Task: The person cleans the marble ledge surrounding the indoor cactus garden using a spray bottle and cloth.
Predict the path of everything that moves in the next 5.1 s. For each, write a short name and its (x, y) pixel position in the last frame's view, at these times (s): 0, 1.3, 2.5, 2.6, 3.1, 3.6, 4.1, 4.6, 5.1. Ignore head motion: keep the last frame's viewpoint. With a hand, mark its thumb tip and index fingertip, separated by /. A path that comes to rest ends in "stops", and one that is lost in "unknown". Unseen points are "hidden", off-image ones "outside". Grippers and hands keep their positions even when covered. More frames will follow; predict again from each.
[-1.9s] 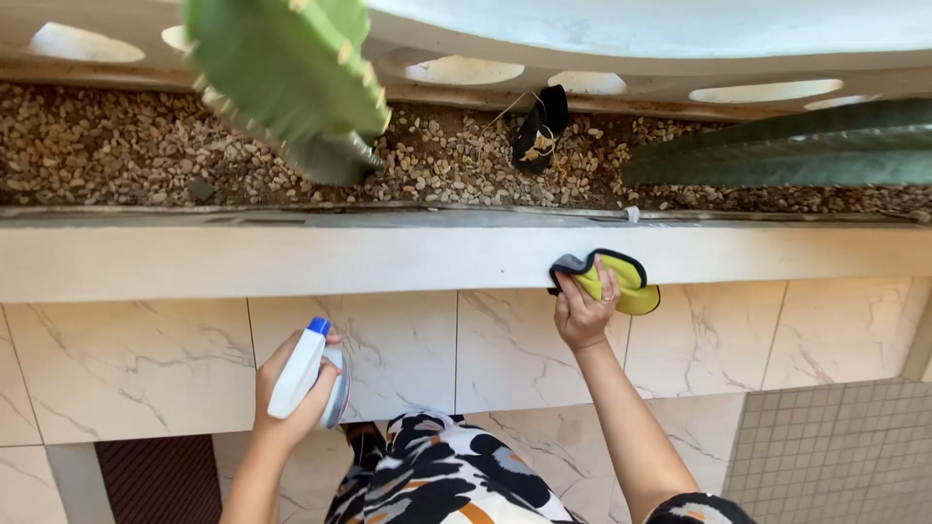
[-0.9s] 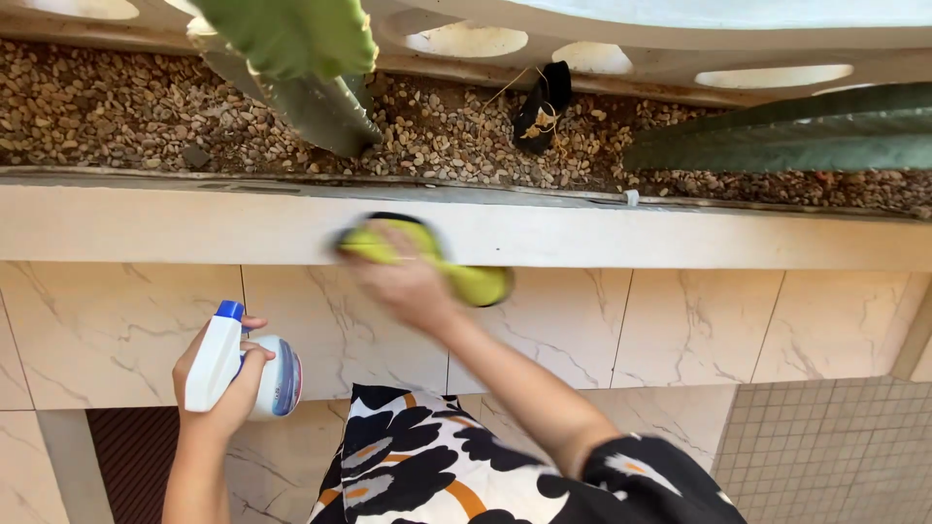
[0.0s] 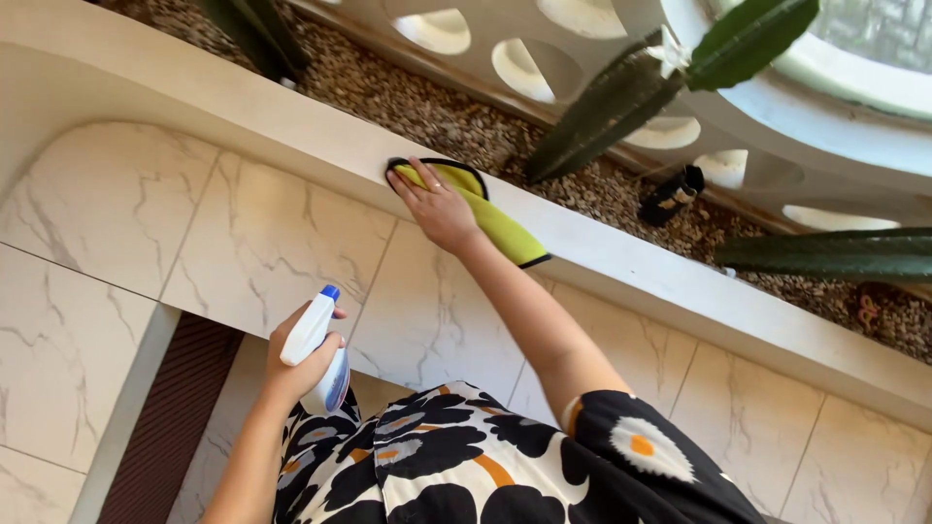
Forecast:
white spray bottle with blue nozzle: (319, 346) (323, 241) (315, 213) (306, 216) (225, 259) (260, 255) (245, 252) (276, 246) (268, 250)
yellow-green and grey cloth: (469, 204) (520, 239) (494, 229) (502, 231) (458, 218) (503, 260) (498, 217) (454, 203) (447, 205)
left hand: (334, 335)/(339, 314) (347, 218)/(356, 209) (334, 181)/(338, 175) (326, 187)/(331, 181) (247, 235)/(256, 217) (285, 230)/(297, 215) (263, 246)/(271, 228) (291, 247)/(300, 230) (283, 243)/(292, 224)
right hand: (418, 204)/(390, 170) (515, 213)/(536, 190) (490, 205)/(522, 183) (493, 205)/(519, 185) (521, 223)/(503, 197) (506, 259)/(501, 224) (455, 182)/(478, 160) (371, 187)/(415, 162) (385, 170)/(405, 144)

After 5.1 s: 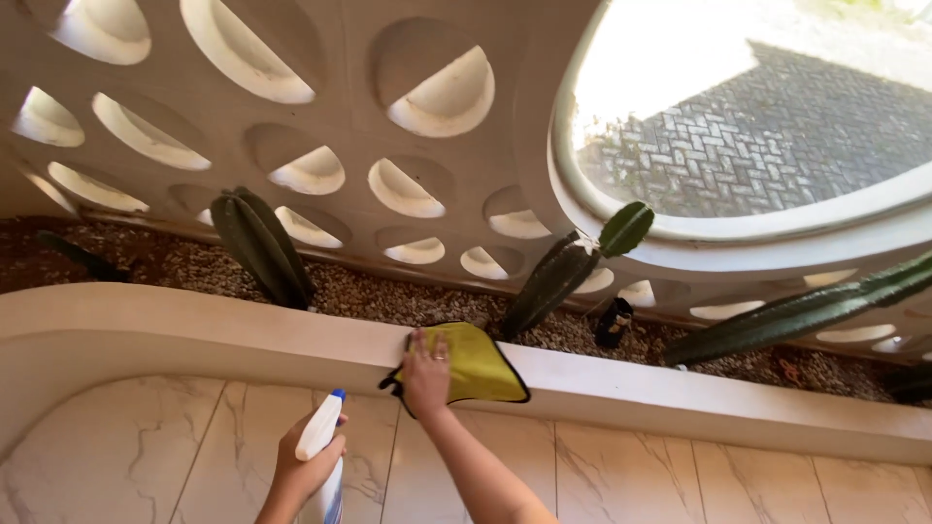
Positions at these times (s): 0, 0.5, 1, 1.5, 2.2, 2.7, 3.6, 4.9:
white spray bottle with blue nozzle: (325, 448) (322, 422) (322, 423) (322, 424) (329, 470) (268, 493) (294, 487) (356, 491)
yellow-green and grey cloth: (462, 367) (418, 356) (556, 388) (393, 364) (526, 379) (335, 341) (431, 363) (613, 387)
left hand: (338, 437)/(342, 417) (339, 415)/(340, 396) unknown
right hand: (405, 351)/(417, 327) (368, 363)/(373, 331) (496, 372)/(509, 349) (324, 357)/(328, 327) (487, 357)/(497, 339) (274, 355)/(274, 324) (371, 374)/(359, 340) (576, 370)/(588, 352)

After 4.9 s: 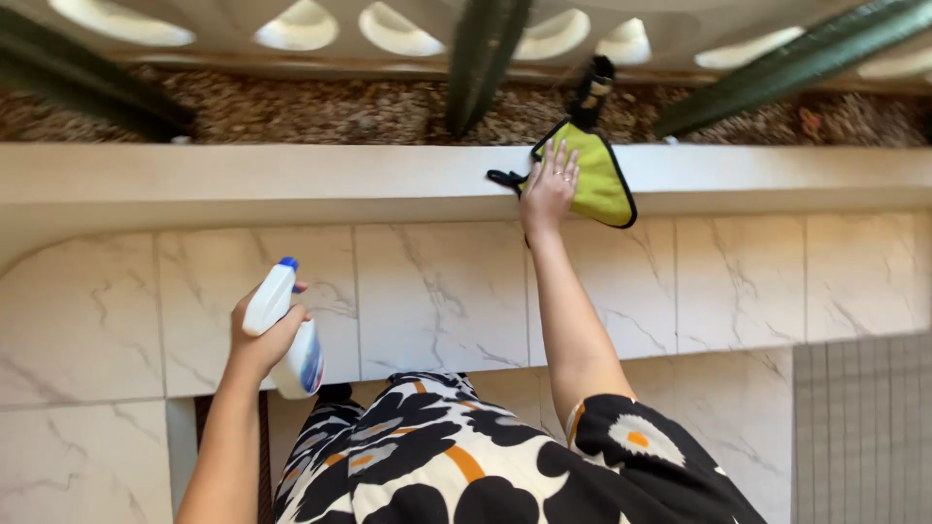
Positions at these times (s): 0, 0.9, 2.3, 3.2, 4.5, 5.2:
white spray bottle with blue nozzle: (285, 326) (17, 352) (47, 311) (17, 342) (4, 374) outside
yellow-green and grey cloth: (580, 176) (240, 180) (205, 184) (257, 178) (254, 177) (110, 177)
left hand: (300, 309)/(301, 288) (23, 335)/(28, 314) (54, 284)/(55, 269) (25, 321)/(26, 299) (11, 351)/(15, 328) outside
right hand: (536, 162)/(551, 138) (174, 175)/(172, 141) (145, 181)/(149, 144) (198, 185)/(195, 144) (202, 187)/(201, 150) (50, 201)/(45, 162)

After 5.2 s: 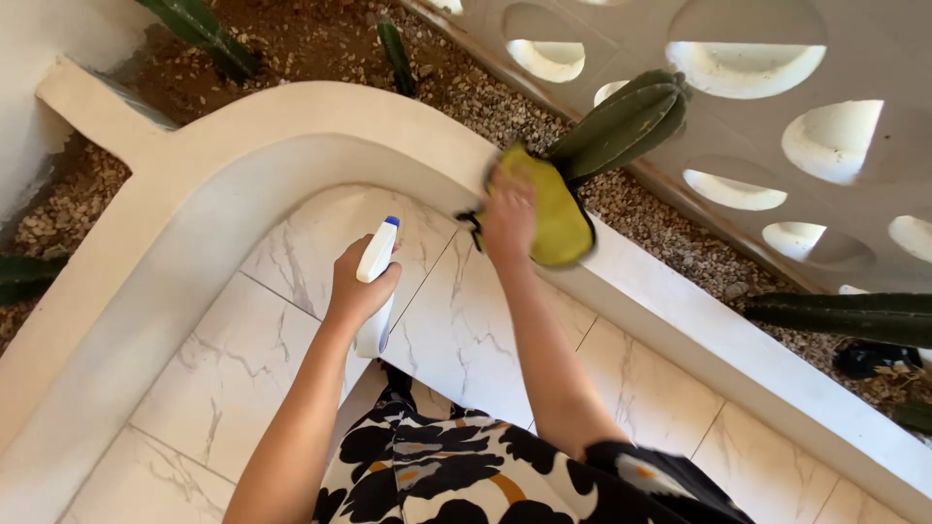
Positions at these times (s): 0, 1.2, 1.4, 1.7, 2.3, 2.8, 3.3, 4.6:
white spray bottle with blue nozzle: (376, 282) (352, 254) (327, 272) (333, 268) (318, 319) (314, 283) (248, 289) (207, 301)
yellow-green and grey cloth: (537, 208) (463, 155) (390, 125) (490, 178) (408, 131) (451, 155) (381, 123) (255, 138)
left hand: (392, 265)/(394, 247) (363, 233)/(359, 219) (338, 256)/(334, 240) (343, 250)/(342, 235) (329, 299)/(324, 282) (326, 263)/(325, 248) (260, 271)/(258, 251) (220, 285)/(215, 266)
right hand: (485, 197)/(501, 168) (409, 134)/(426, 102) (322, 122)/(323, 84) (456, 184)/(452, 146) (341, 124)/(346, 86) (405, 143)/(419, 134) (322, 116)/(324, 78) (201, 157)/(179, 120)

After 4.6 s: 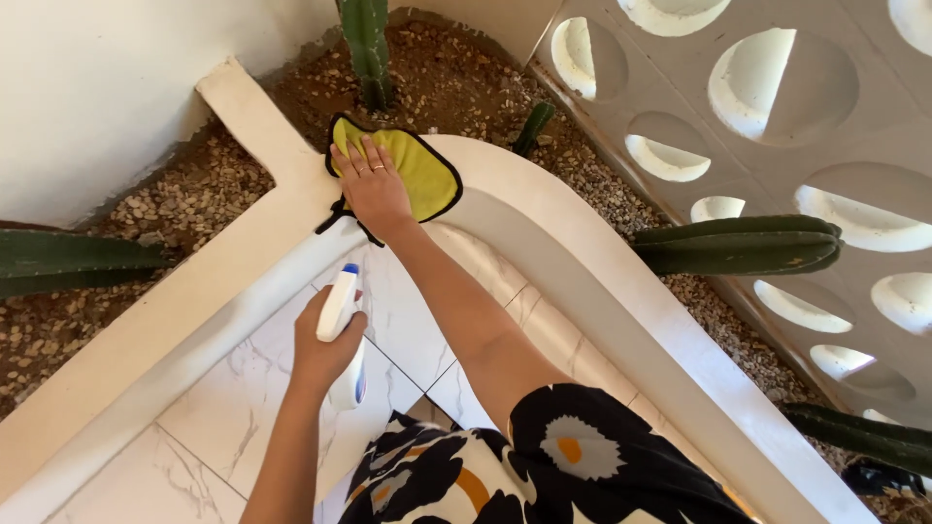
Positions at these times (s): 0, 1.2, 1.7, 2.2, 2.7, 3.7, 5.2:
white spray bottle with blue nozzle: (344, 329) (284, 313) (286, 260) (260, 275) (212, 325) (234, 368) (192, 474)
yellow-green and grey cloth: (398, 173) (382, 177) (381, 178) (349, 163) (299, 129) (350, 185) (426, 176)
left hand: (361, 316)/(355, 295) (293, 283)/(281, 279) (281, 225)/(280, 226) (259, 247)/(254, 240) (216, 300)/(212, 289) (240, 340)/(238, 326) (205, 446)/(199, 428)
right hand: (343, 180)/(336, 144) (335, 197)/(328, 163) (335, 199)/(328, 164) (287, 185)/(273, 151) (238, 114)/(238, 81) (305, 200)/(294, 167) (389, 171)/(387, 132)

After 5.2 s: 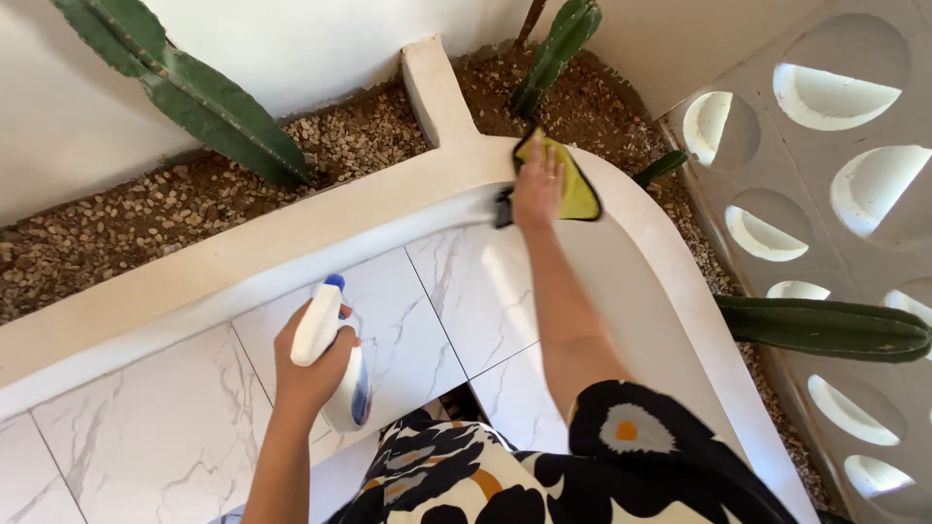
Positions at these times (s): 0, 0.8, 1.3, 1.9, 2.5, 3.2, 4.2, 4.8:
white spray bottle with blue nozzle: (331, 349) (332, 355) (312, 394) (257, 396) (364, 482) outside (269, 403) (350, 288)
yellow-green and grey cloth: (555, 180) (423, 191) (446, 179) (413, 200) (480, 318) (492, 404) (450, 349) (462, 277)
left hand: (348, 330)/(345, 313) (349, 338)/(350, 323) (331, 376)/(332, 355) (274, 378)/(275, 360) (379, 457)/(379, 433) outside/(343, 514) (281, 377)/(281, 361) (359, 260)/(356, 258)
right hand: (523, 166)/(538, 133) (387, 194)/(380, 159) (402, 188)/(408, 156) (377, 206)/(373, 177) (534, 292)/(505, 283) (524, 401)/(498, 388) (496, 348)/(466, 325) (503, 260)/(472, 254)

